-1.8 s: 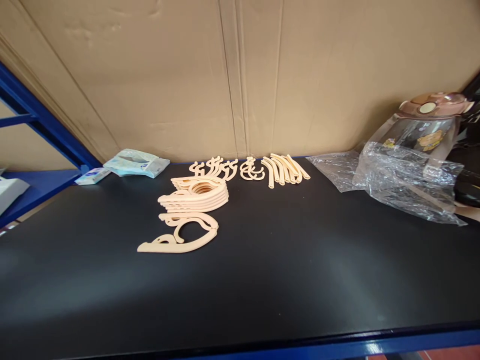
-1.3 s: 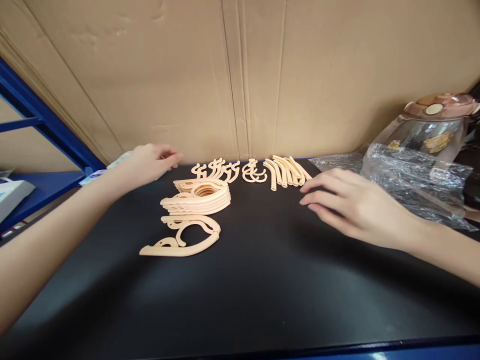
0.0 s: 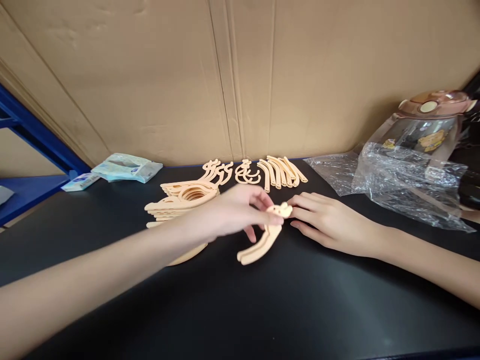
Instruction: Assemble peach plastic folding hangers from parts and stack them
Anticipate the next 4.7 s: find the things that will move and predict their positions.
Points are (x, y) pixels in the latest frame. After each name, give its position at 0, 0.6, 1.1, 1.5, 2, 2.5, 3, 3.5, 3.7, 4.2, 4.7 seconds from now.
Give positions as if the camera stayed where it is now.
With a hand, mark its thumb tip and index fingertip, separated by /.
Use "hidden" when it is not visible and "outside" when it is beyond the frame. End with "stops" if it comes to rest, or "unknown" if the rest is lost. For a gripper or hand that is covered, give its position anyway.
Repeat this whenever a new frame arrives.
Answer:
peach notched hanger end piece: (267, 240) (259, 242) (260, 242) (260, 242) (260, 242) (260, 242) (260, 242) (260, 242) (273, 230) (255, 234) (258, 218)
peach notched hanger end piece: (263, 236) (253, 237) (253, 236) (253, 236) (253, 236) (253, 236) (253, 236) (253, 236) (267, 222) (252, 218) (252, 217)
peach hanger hook: (244, 174) (244, 174) (243, 173) (244, 171) (274, 188) (275, 233) (296, 287) (300, 289) (288, 266) (283, 252) (280, 247)
left hand: (292, 227)/(274, 215) (277, 215)/(263, 208) (243, 174)/(249, 174) (230, 166)/(245, 174) (245, 191)/(257, 199) (249, 234)/(258, 241) (280, 294)/(280, 284) (286, 293)/(285, 288) (258, 247)/(283, 245) (252, 235)/(267, 224) (264, 240)/(268, 225)
right hand: (295, 223)/(286, 224) (299, 224)/(284, 223) (302, 222)/(284, 223) (301, 226)/(286, 224) (299, 226)/(285, 223) (297, 224)/(284, 221) (296, 258)/(291, 247) (296, 263)/(290, 259) (296, 244)/(299, 244) (297, 234)/(300, 235) (290, 232)/(280, 226)

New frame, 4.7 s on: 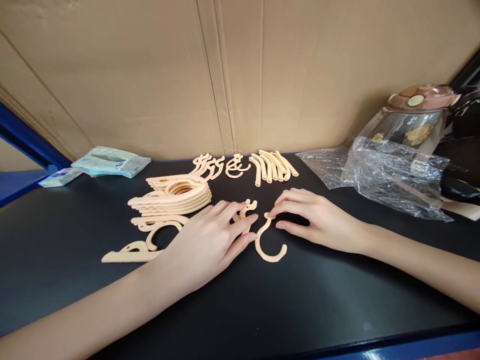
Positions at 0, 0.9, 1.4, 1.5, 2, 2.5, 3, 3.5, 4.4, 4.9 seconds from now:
peach curved hanger arm: (285, 165) (282, 165) (288, 161) (293, 166) (303, 203) (292, 197) (315, 199) (309, 200) (280, 210) (286, 212)
peach curved hanger arm: (290, 165) (287, 164) (293, 160) (298, 164) (314, 203) (305, 181) (322, 204) (318, 204) (308, 194) (297, 203)
left hand: (250, 234)/(256, 219) (268, 265)/(274, 245) (266, 264)/(269, 242) (267, 266)/(270, 244) (267, 269)/(272, 246) (267, 269)/(270, 246) (263, 265)/(267, 243) (264, 265)/(266, 241) (265, 270)/(272, 237) (272, 298)/(284, 249)
right hand: (277, 225)/(268, 220) (289, 176)/(284, 171) (294, 171)/(298, 175) (295, 178)/(305, 183) (305, 200)/(293, 207) (293, 215)/(290, 219) (324, 160)/(315, 160) (300, 189)/(310, 194) (310, 193)/(306, 190) (287, 209)/(293, 204)

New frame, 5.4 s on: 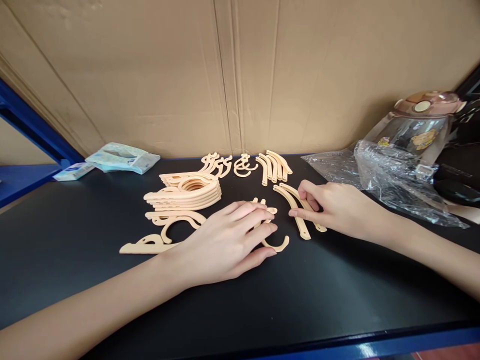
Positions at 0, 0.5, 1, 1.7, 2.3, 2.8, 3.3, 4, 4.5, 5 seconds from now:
peach notched hanger end piece: (262, 203) (255, 216) stops
peach hanger hook: (271, 234) (271, 234) (271, 234) (280, 240) (292, 248) (305, 191) (316, 178) (302, 218) (275, 227) (288, 207)
peach curved hanger arm: (295, 210) (295, 206) (299, 207) (284, 198) (284, 198) (294, 201) (305, 213) (284, 259) (247, 256) (266, 240)
peach curved hanger arm: (306, 203) (298, 201) (302, 202) (287, 193) stops
left hand: (275, 247)/(274, 230) (247, 221)/(252, 231) (257, 223)/(253, 221) (266, 251)/(266, 249) (274, 266)/(283, 259) (265, 255)/(288, 256) (262, 230)/(269, 212) (272, 212)/(274, 218) (274, 218)/(278, 246) (264, 238)/(263, 266)
right hand: (292, 209)/(312, 207) (306, 211)/(311, 206) (294, 202)/(303, 195) (285, 234)/(270, 226) (291, 228)/(294, 228) (301, 201)/(317, 203) (289, 212)/(305, 214) (290, 218)/(298, 255) (284, 236)/(286, 248) (286, 223)/(294, 225)

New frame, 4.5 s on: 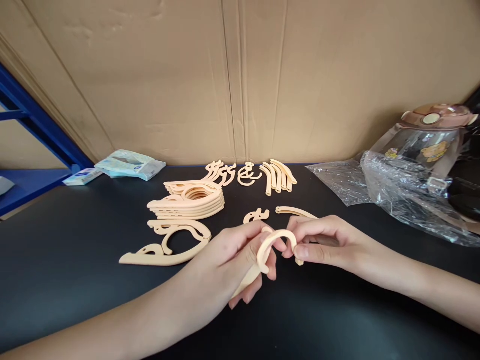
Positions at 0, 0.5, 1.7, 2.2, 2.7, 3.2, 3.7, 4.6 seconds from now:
peach hanger hook: (281, 243) (294, 222) (290, 239) (292, 231) (277, 219) (263, 214) (264, 216) (267, 217)
peach curved hanger arm: (251, 275) (271, 256) (245, 282) (242, 278) (264, 284) (242, 285) (238, 281) (241, 291)
peach curved hanger arm: (305, 213) (305, 213) (305, 213) (305, 213) (305, 214) (300, 211) (302, 222) (304, 248)
left hand: (280, 233)/(284, 263) (269, 253)/(267, 283) (298, 295)/(280, 310) (293, 277)/(273, 298) (286, 246)/(294, 258) (277, 230)/(287, 239) (269, 227)/(284, 239) (276, 228)/(286, 225)
right hand: (290, 253)/(292, 266) (293, 239)/(301, 241) (288, 262)/(291, 245) (285, 256)/(292, 236) (301, 210)/(298, 203) (304, 209)/(313, 226) (300, 221)/(307, 237) (295, 260)/(325, 260)

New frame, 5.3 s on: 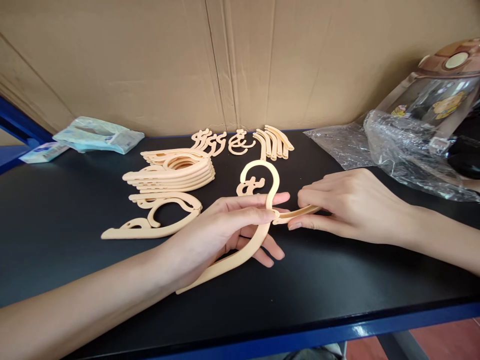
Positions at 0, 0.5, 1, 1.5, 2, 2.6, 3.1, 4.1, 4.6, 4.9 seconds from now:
peach notched hanger end piece: (253, 187) (253, 187) (253, 187) (253, 187) (253, 187) (253, 187) (253, 187) (257, 190) (258, 212) (269, 232)
peach hanger hook: (265, 182) (265, 180) (258, 172) (265, 178) (272, 183) (272, 182) (262, 191) (296, 178) stops
peach curved hanger arm: (233, 261) (233, 259) (236, 254) (236, 258) (237, 261) (236, 261) (239, 267) (301, 203) (305, 206) (308, 209)
peach curved hanger arm: (304, 211) (302, 214) (301, 208) (311, 206) (310, 201) (306, 197) (274, 180) (297, 171) (294, 171) (292, 171)
left hand: (280, 209)/(290, 195) (280, 211)/(293, 193) (278, 205)/(292, 195) (282, 214)/(295, 215) (286, 219)/(301, 228) (284, 217)/(303, 225) (286, 226)/(301, 242) (252, 214)/(262, 210) (235, 203)/(258, 198) (269, 230)/(268, 217)
right hand: (292, 225)/(316, 217) (296, 226)/(313, 217) (289, 216)/(323, 218) (294, 218)/(315, 205) (296, 221)/(303, 199) (293, 216)/(296, 195) (294, 219)/(274, 207) (304, 172)/(306, 173) (300, 227)/(291, 212) (303, 227)/(297, 218)

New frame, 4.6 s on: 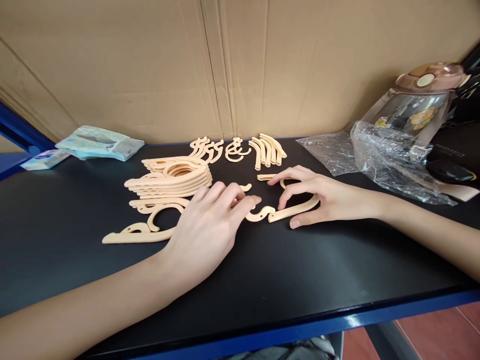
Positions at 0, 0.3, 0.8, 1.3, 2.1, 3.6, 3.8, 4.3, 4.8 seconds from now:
peach notched hanger end piece: (253, 216) (262, 234) (261, 230) (260, 226) (256, 225) hidden (280, 221) (284, 232) (272, 214)
peach notched hanger end piece: (241, 189) (241, 189) (241, 189) (241, 189) (241, 189) (241, 189) (241, 189) (241, 189) (232, 191)
peach hanger hook: (286, 184) (285, 186) (285, 189) (281, 193) (279, 195) (284, 203) (281, 197) (285, 201) (292, 209)
peach curved hanger arm: (295, 210) (298, 213) (298, 215) (295, 219) (292, 219) (298, 233) (300, 236) (295, 243) (292, 232)
peach curved hanger arm: (285, 177) (283, 178) (282, 179) (277, 182) (274, 183) (277, 189) (276, 187) (276, 189) (279, 199)
left hand: (230, 207)/(252, 202) (261, 232)/(261, 220) (269, 228)/(249, 242) (267, 229)/(252, 242) (269, 227)/(248, 242) (263, 244)/(266, 239) (244, 230)/(282, 236) (278, 263)/(273, 256) (252, 221)/(267, 221)
right hand: (291, 230)/(283, 215) (293, 229)/(288, 221) (295, 230)/(287, 223) (291, 234)/(284, 226) (289, 237)/(282, 225) (288, 223)/(272, 214) (286, 217)/(269, 200) (282, 222)/(271, 212) (288, 214)/(270, 215)

